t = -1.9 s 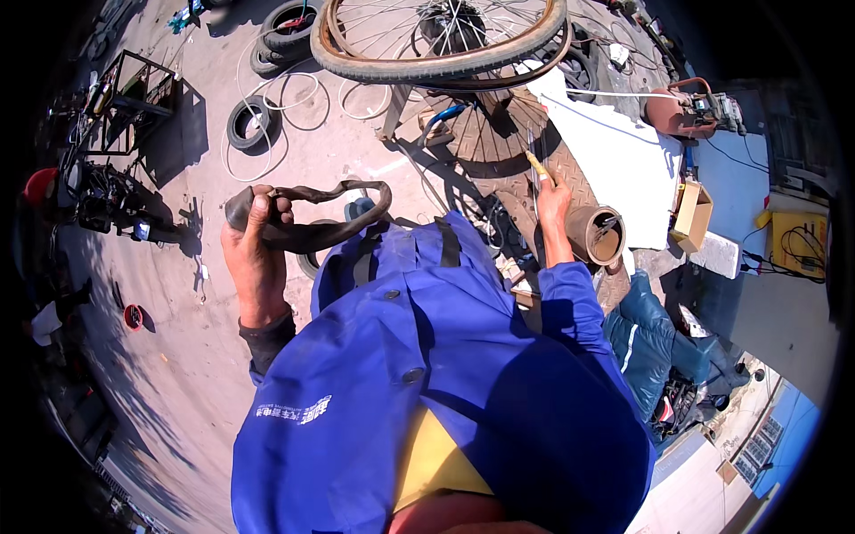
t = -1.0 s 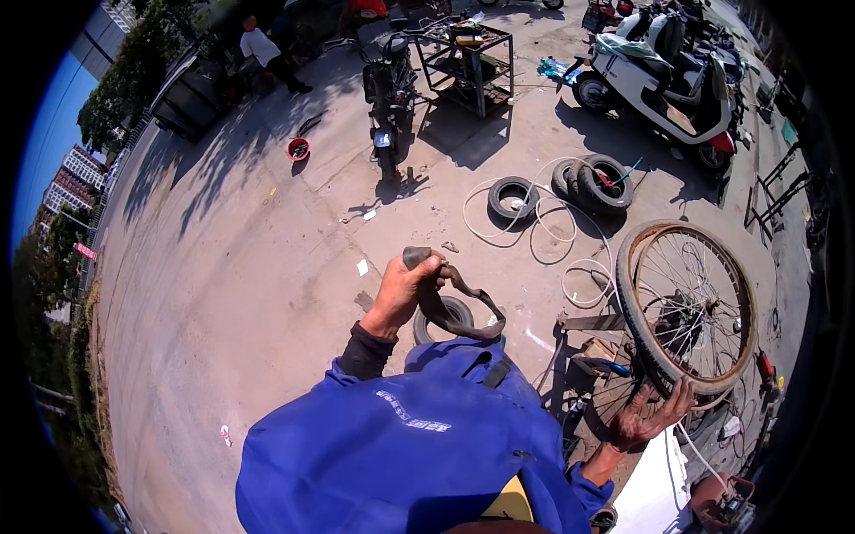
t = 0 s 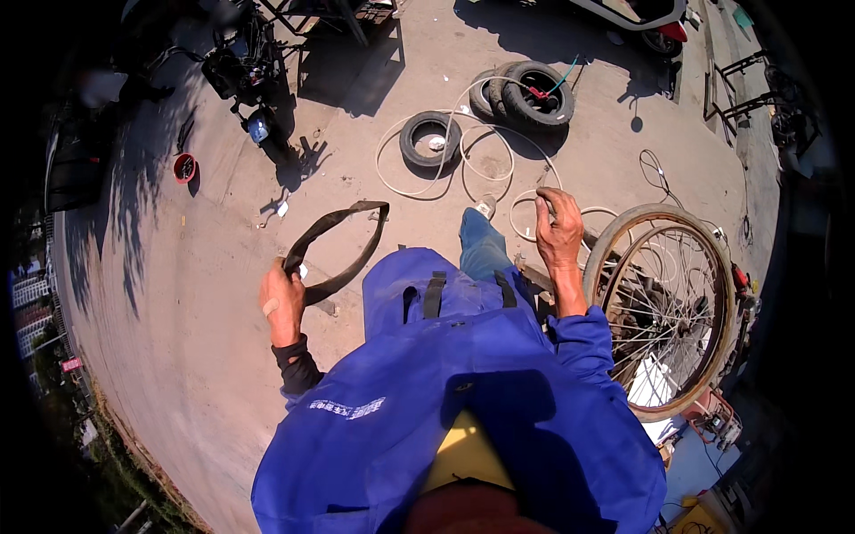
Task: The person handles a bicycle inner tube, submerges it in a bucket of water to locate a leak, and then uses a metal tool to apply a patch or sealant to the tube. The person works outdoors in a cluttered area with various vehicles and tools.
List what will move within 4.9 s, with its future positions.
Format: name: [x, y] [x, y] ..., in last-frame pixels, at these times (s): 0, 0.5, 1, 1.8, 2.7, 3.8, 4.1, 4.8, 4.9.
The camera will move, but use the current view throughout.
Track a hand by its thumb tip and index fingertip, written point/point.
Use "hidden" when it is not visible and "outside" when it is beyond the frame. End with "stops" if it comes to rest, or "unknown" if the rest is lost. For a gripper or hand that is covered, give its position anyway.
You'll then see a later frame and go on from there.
black bicycle inner tube: [334, 251] [318, 209] [332, 107] outside outside outside outside outside outside
air hose with red inflator gun and white nozzle: [548, 93] [548, 93] [548, 93] [548, 93] [548, 93] [555, 68] [551, 13] outside outside
left hand: [291, 274]/[287, 266] [261, 211]/[257, 214] [304, 84]/[295, 92] outside outside outside outside outside outside
right hand: [540, 201]/[543, 193] [550, 79]/[548, 76] [598, 65]/[597, 65] [575, 83]/[580, 89] [572, 62]/[581, 72] [572, 36]/[567, 41] outside outside outside

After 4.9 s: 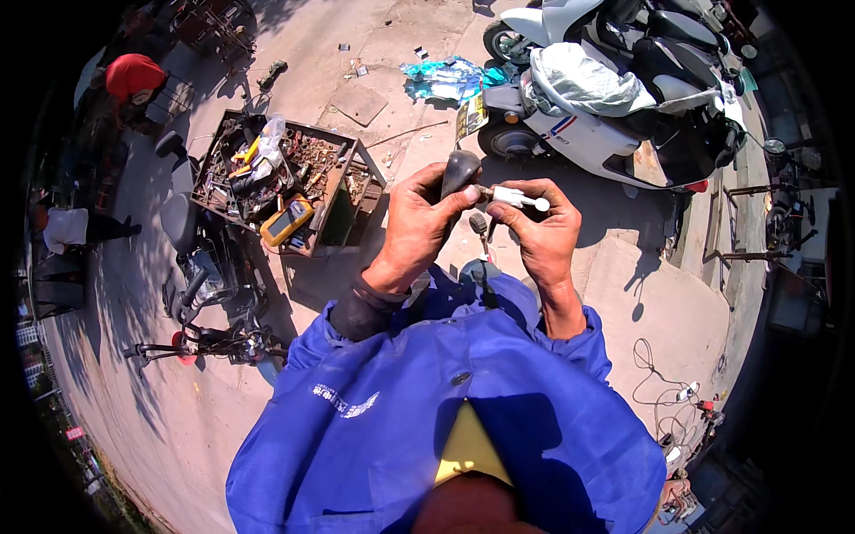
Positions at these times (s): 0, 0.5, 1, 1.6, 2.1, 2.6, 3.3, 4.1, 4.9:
black bicycle inner tube: [458, 178] [447, 191] [496, 181] [644, 180] [776, 213] [417, 210] [325, 158] [554, 203] [608, 277]
air hose with red inflator gun and white nozzle: [485, 246] [472, 250] [510, 248] [548, 247] [564, 256] [532, 269] [516, 256] [550, 291] [591, 303]
left hand: [477, 193]/[477, 173] [468, 208]/[466, 187] [522, 208]/[514, 165] [654, 224]/[660, 174] [777, 274]/[783, 219] [519, 41]/outside [368, 134]/[354, 109] [561, 228]/[546, 195] [595, 297]/[596, 276]
right hand: [491, 207]/[506, 189] [471, 219]/[474, 203] [540, 193]/[514, 183] [529, 270]/[546, 263] [499, 280]/[512, 270] [544, 290]/[539, 296] [554, 292]/[551, 299] [564, 292]/[565, 291] [599, 293]/[607, 283]

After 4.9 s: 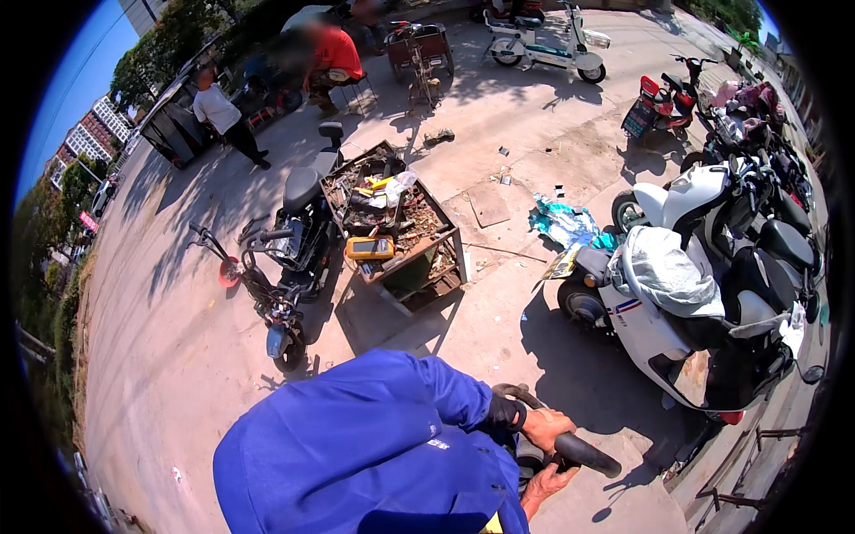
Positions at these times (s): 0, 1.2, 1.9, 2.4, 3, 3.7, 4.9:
black bicycle inner tube: [574, 447] [566, 454] [565, 264] [511, 160] [436, 95] [442, 91] [370, 58]
left hand: [551, 456]/[564, 441] [547, 464]/[560, 451] [521, 313]/[539, 289] [427, 163]/[446, 159] [394, 112]/[397, 104] [391, 110]/[390, 110] [346, 75]/[338, 83]
right hand: [560, 459]/[574, 456] [544, 446]/[553, 440] [598, 396]/[599, 393] [613, 215]/[602, 210] [570, 188]/[573, 200] [533, 102]/[531, 103] [433, 54]/[433, 51]

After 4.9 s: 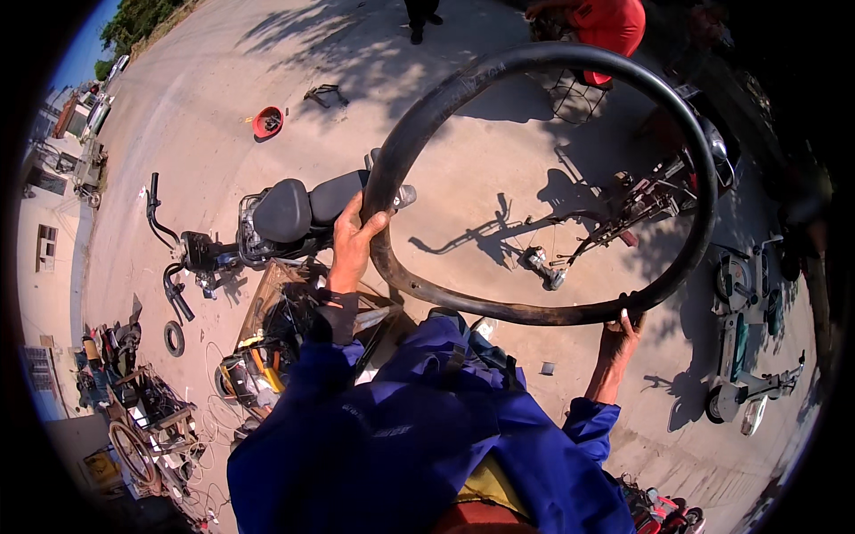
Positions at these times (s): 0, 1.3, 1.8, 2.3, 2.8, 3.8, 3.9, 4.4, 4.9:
black bicycle inner tube: [537, 184] outside outside outside outside outside outside outside outside
left hand: [388, 215]/[382, 194] [405, 7]/[404, 13] outside outside outside outside outside outside outside
right hand: [623, 310]/[639, 296] [601, 52]/[614, 52] outside outside outside outside outside outside outside

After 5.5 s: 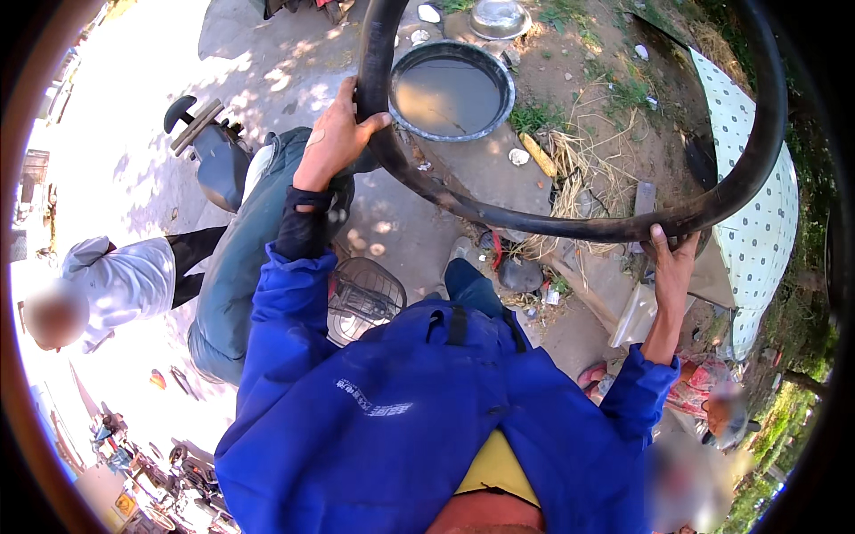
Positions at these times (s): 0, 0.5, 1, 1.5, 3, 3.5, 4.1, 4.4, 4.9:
black bicycle inner tube: [572, 100] [518, 31] [498, 59] [492, 56] [497, 74] [496, 80] [492, 72] [501, 65] [497, 50]
left hand: [386, 115]/[360, 84] [393, 54]/[377, 38] [399, 89]/[397, 74] [396, 84]/[393, 68] [402, 77]/[409, 67] [403, 76]/[410, 68] [406, 55]/[413, 46] [427, 13]/[438, 3] outside
right hand: [656, 227]/[679, 208] [562, 104]/[574, 96] [515, 117]/[530, 113] [510, 116]/[524, 112] [496, 120]/[513, 121] [492, 127]/[510, 130] [492, 128]/[508, 131] [487, 135]/[504, 142] [527, 149]/[544, 164]

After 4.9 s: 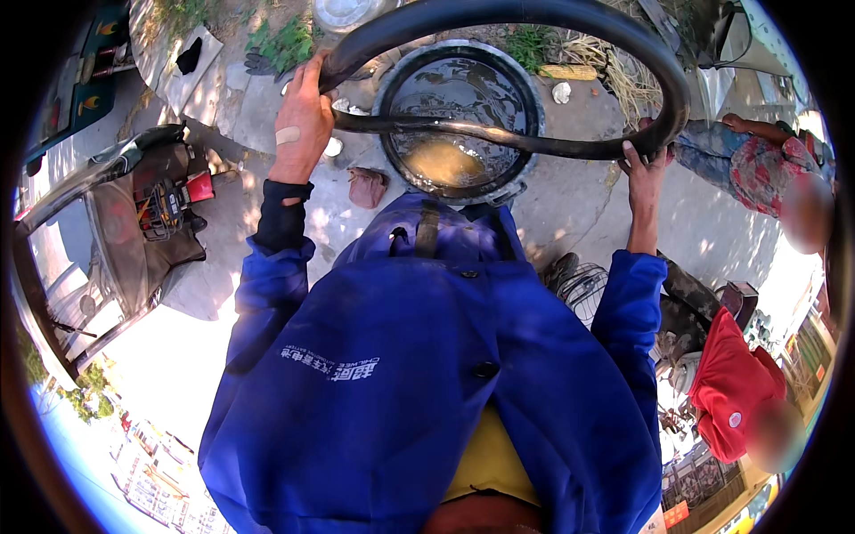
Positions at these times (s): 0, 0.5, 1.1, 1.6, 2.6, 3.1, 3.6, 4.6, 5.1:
black bicycle inner tube: [501, 77] [505, 78] [537, 112] [565, 100] [547, 97] [511, 78] [495, 75] [489, 70] [488, 73]
left hand: [329, 93]/[325, 54] [342, 116]/[324, 93] [367, 100]/[356, 78] [329, 44]/outside [375, 107]/[365, 85] [380, 99]/[373, 80] [379, 96]/[370, 79] [372, 104]/[362, 88] [366, 116]/[354, 99]
right hand: [625, 143]/[640, 135] [612, 158]/[628, 152] [619, 202]/[630, 201] [660, 226]/[671, 224] [581, 184]/[594, 178] [553, 163]/[570, 160] [540, 157]/[557, 155] [536, 167]/[555, 162] [539, 176]/[557, 171]

